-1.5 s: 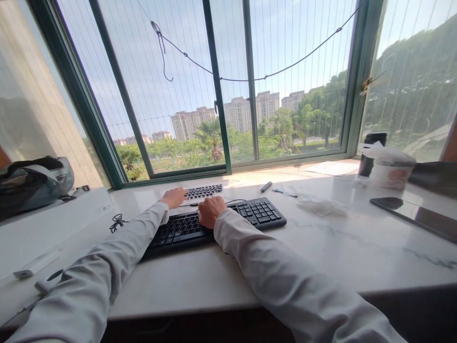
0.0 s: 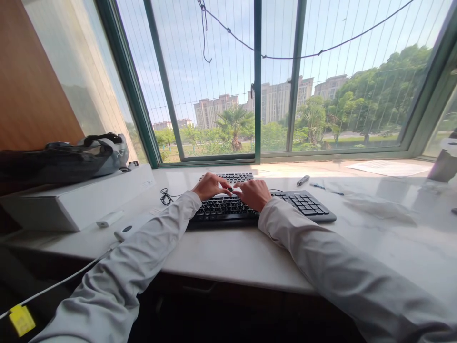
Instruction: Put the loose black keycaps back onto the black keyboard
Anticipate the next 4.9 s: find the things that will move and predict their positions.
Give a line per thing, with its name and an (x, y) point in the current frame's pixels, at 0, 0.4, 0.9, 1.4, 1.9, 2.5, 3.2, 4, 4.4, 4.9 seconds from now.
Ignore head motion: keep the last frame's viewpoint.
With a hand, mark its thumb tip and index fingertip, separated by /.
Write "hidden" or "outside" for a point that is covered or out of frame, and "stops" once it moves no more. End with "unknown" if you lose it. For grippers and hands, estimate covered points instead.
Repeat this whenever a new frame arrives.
black keycap: (231, 189) (230, 191) (228, 191) (226, 195) (225, 206) (226, 208) (226, 213) hidden hidden hidden
left hand: (233, 195)/(231, 190) (231, 198)/(229, 193) (229, 197)/(226, 194) (227, 200)/(225, 197) (224, 208)/(223, 208) (224, 212)/(225, 211) (224, 213)/(223, 211) (225, 213)/(224, 212) (225, 190)/(221, 190) (213, 187)/(209, 187)
right hand: (233, 192)/(234, 186) (230, 195)/(230, 189) (228, 196)/(228, 188) (227, 197)/(227, 192) (227, 209)/(228, 206) (226, 212)/(228, 208) (229, 212)/(228, 211) (229, 211)/(229, 211) (226, 208)/(225, 208) (247, 194)/(248, 193)

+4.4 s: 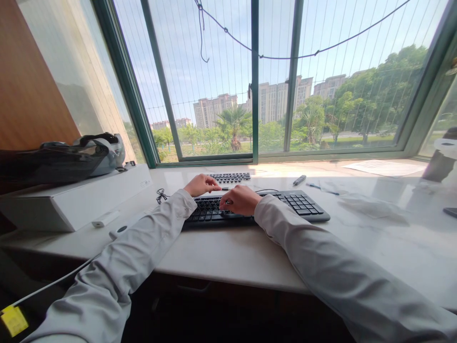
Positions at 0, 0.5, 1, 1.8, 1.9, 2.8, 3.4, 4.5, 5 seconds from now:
black keycap: hidden hidden hidden (231, 184) (230, 190) (229, 195) (230, 202) (228, 210) (229, 211)
left hand: (222, 190)/(218, 190) (210, 187)/(206, 187) (220, 180)/(220, 178) (231, 186)/(230, 183) (231, 193)/(231, 190) (228, 197)/(229, 192) (228, 204)/(226, 201) (227, 210)/(230, 207) (227, 212)/(229, 209)
right hand: (222, 208)/(221, 208) (243, 194)/(245, 193) (246, 192)/(245, 189) (241, 191)/(244, 189) (238, 191)/(244, 189) (228, 196)/(232, 191) (229, 204)/(232, 201) (229, 212)/(231, 208) (228, 213)/(231, 209)

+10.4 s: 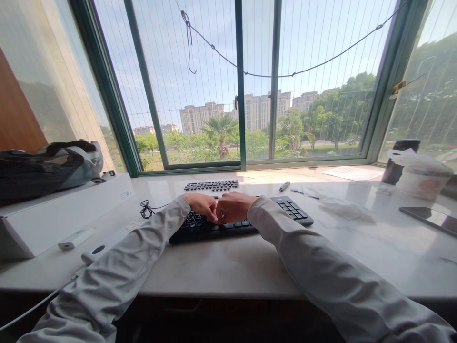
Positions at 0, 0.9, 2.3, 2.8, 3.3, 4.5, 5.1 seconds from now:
black keycap: hidden hidden hidden (214, 181) (221, 194) (224, 218) (224, 220)
left hand: (217, 223)/(213, 219) (207, 194)/(201, 196) (215, 191)/(213, 188) (218, 184)/(216, 182) (223, 197)/(222, 193) (222, 221)/(223, 217) (222, 223)/(223, 218)
right hand: (220, 221)/(220, 221) (217, 219)/(217, 218) (239, 197)/(240, 197) (238, 197)/(240, 197) (228, 199)/(228, 191) (225, 219)/(227, 215) (226, 221)/(227, 217)

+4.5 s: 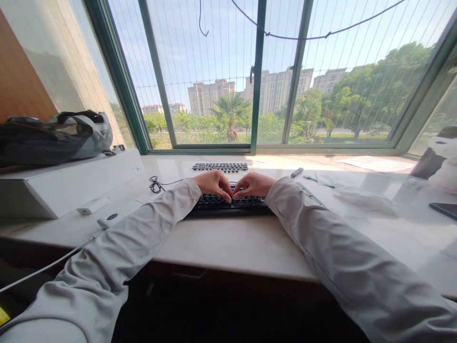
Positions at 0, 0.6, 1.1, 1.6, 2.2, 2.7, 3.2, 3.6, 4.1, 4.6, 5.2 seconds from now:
left hand: (230, 201)/(231, 197) (230, 203)/(230, 199) (231, 201)/(228, 199) (231, 203)/(228, 200) (233, 203)/(226, 200) (232, 204)/(226, 201) (223, 175)/(216, 177) (213, 174)/(209, 174) (215, 173)/(209, 174) (228, 172)/(223, 170) (233, 161)/(231, 158)
right hand: (233, 200)/(234, 196) (234, 201)/(235, 198) (234, 202)/(234, 198) (231, 201)/(235, 198) (230, 202)/(236, 200) (232, 203)/(236, 199) (231, 188)/(236, 187) (242, 181)/(244, 180) (254, 182)/(253, 180) stops

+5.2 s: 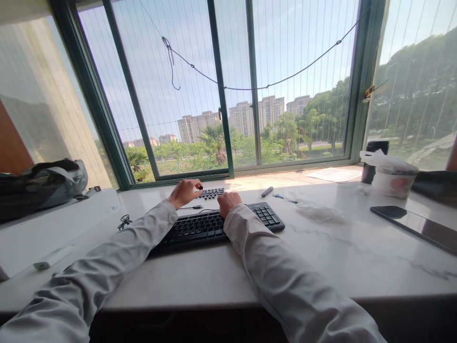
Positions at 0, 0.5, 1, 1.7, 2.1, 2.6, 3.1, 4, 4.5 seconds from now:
black keycap: (200, 189) (200, 202) (205, 212) (205, 223) (205, 229) stops
left hand: (203, 191)/(203, 188) (202, 205)/(203, 202) (204, 215)/(206, 213) (203, 222)/(206, 223) (202, 232)/(206, 227) stops
right hand: (222, 208)/(221, 204) (214, 208)/(218, 206) (208, 209)/(214, 209) (205, 227)/(209, 221) (205, 231)/(210, 226) stops

